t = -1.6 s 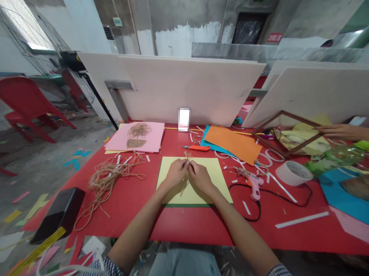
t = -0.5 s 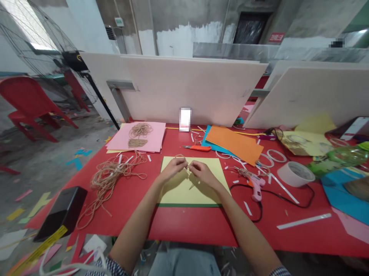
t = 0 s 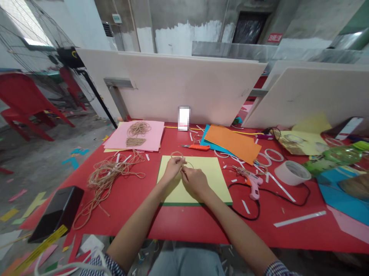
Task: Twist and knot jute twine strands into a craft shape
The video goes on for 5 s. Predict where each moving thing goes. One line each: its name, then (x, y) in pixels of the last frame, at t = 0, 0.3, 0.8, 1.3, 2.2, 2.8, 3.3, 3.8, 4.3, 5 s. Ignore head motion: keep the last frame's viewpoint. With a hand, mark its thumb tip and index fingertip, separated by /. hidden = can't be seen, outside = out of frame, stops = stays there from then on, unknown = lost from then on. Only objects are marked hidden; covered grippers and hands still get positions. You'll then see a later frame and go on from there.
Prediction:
short braided jute twine piece: (183, 161) (182, 159) (189, 161) (189, 161) (186, 159) (192, 158) (189, 159) (187, 159) (186, 158) (182, 159)
left hand: (186, 157)/(185, 164) (184, 157)/(182, 164) (186, 165)/(187, 169) (186, 167)/(187, 169) (187, 164)/(191, 162) (187, 165)/(190, 160) (184, 158)/(187, 163) (186, 162)/(184, 170) (188, 159)/(185, 166) (185, 156)/(184, 164)
right hand: (182, 170)/(182, 173) (186, 165)/(186, 164) (189, 166)/(186, 170) (189, 167)/(187, 172) (189, 163)/(186, 164) (193, 158)/(195, 166) (192, 158)/(192, 164) (189, 165)/(191, 172) (189, 162)/(191, 169) (183, 170)/(182, 174)

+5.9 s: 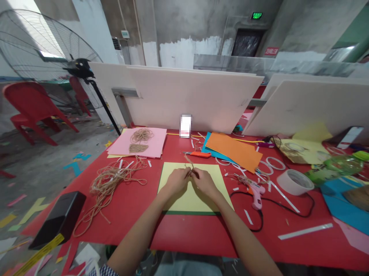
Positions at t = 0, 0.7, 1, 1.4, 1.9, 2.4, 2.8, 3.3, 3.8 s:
left hand: (188, 174)/(190, 177) (187, 171)/(190, 168) (190, 172)/(190, 173) (190, 170)/(189, 173) (181, 165)/(183, 162) unknown
right hand: (192, 173)/(191, 177) (193, 170)/(191, 173) (193, 169)/(191, 174) (193, 167)/(193, 171) (199, 162)/(202, 170) (191, 171)/(191, 176) (189, 171)/(190, 178) (189, 171)/(191, 174) (188, 173)/(192, 177)

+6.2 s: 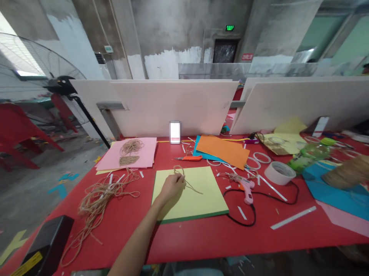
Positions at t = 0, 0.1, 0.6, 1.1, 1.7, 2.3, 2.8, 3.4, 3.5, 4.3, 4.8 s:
short braided jute twine piece: (183, 176) (183, 176) (183, 175) (176, 168) (180, 171) (178, 172) (182, 169) (185, 169) (183, 170) (176, 172) (176, 171)
left hand: (183, 176)/(182, 184) (183, 175)/(181, 184) (182, 175)/(181, 183) (178, 173)/(182, 179) (179, 176)/(180, 181) (174, 176)/(181, 174) (179, 176)/(182, 170) (172, 173)/(177, 170) (172, 172)/(177, 171) (180, 173)/(180, 180) (180, 170)/(174, 180)

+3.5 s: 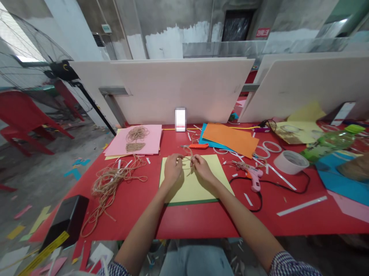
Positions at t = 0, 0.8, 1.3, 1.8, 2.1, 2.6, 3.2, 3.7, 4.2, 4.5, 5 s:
short braided jute twine piece: (190, 158) (183, 160) (183, 158) (184, 159) (183, 160) (183, 159) (185, 158) (187, 160) (184, 159) (189, 156) (192, 158)
left hand: (178, 159)/(184, 159) (186, 161)/(187, 167) (187, 158)/(181, 167) (188, 159)/(184, 168) (185, 160)/(184, 168) (185, 160)/(183, 168) (184, 162)/(185, 166) (186, 166)/(187, 169) (186, 164)/(188, 160) (188, 161)/(189, 156) (178, 158)/(182, 155)
right hand: (191, 157)/(192, 163) (188, 163)/(187, 167) (186, 167)/(191, 171) (192, 164)/(192, 167) (193, 160)/(196, 168) (188, 165)/(190, 171) (189, 163)/(187, 160) (189, 166)/(189, 172) (191, 162)/(190, 165) (189, 159)/(187, 164) (193, 155)/(192, 161)

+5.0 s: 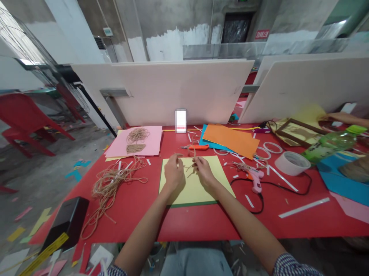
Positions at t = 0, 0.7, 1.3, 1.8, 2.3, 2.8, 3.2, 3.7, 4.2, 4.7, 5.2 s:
short braided jute twine piece: (192, 159) (184, 161) (184, 161) (181, 160) (187, 161) (186, 160) (187, 158) (188, 158) (186, 159) stops
left hand: (179, 159)/(182, 156) (188, 159)/(182, 170) (187, 161)/(186, 169) (185, 157)/(184, 165) (186, 165)/(187, 170) (185, 166)/(189, 167) (187, 165)/(191, 162) (185, 164)/(187, 158) (185, 161)/(188, 167) (189, 162)/(186, 171) (188, 160)/(188, 168)
right hand: (194, 156)/(193, 162) (188, 165)/(190, 171) (194, 160)/(195, 166) (182, 169)/(182, 171) (192, 164)/(189, 165) (191, 167)/(189, 170) (190, 162)/(187, 163) (188, 159)/(189, 164) (189, 163)/(189, 168) (188, 166)/(191, 172) (187, 164)/(192, 169)

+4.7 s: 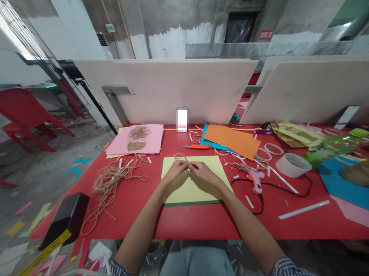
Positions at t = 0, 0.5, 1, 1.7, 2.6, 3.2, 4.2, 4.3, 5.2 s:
right hand: (189, 166)/(191, 171) (188, 163)/(193, 168) (187, 164)/(188, 170) (192, 161)/(192, 164) (190, 162)/(189, 166) (189, 159)/(189, 164) (188, 164)/(191, 169) (187, 163)/(190, 169) (184, 167)/(184, 166)

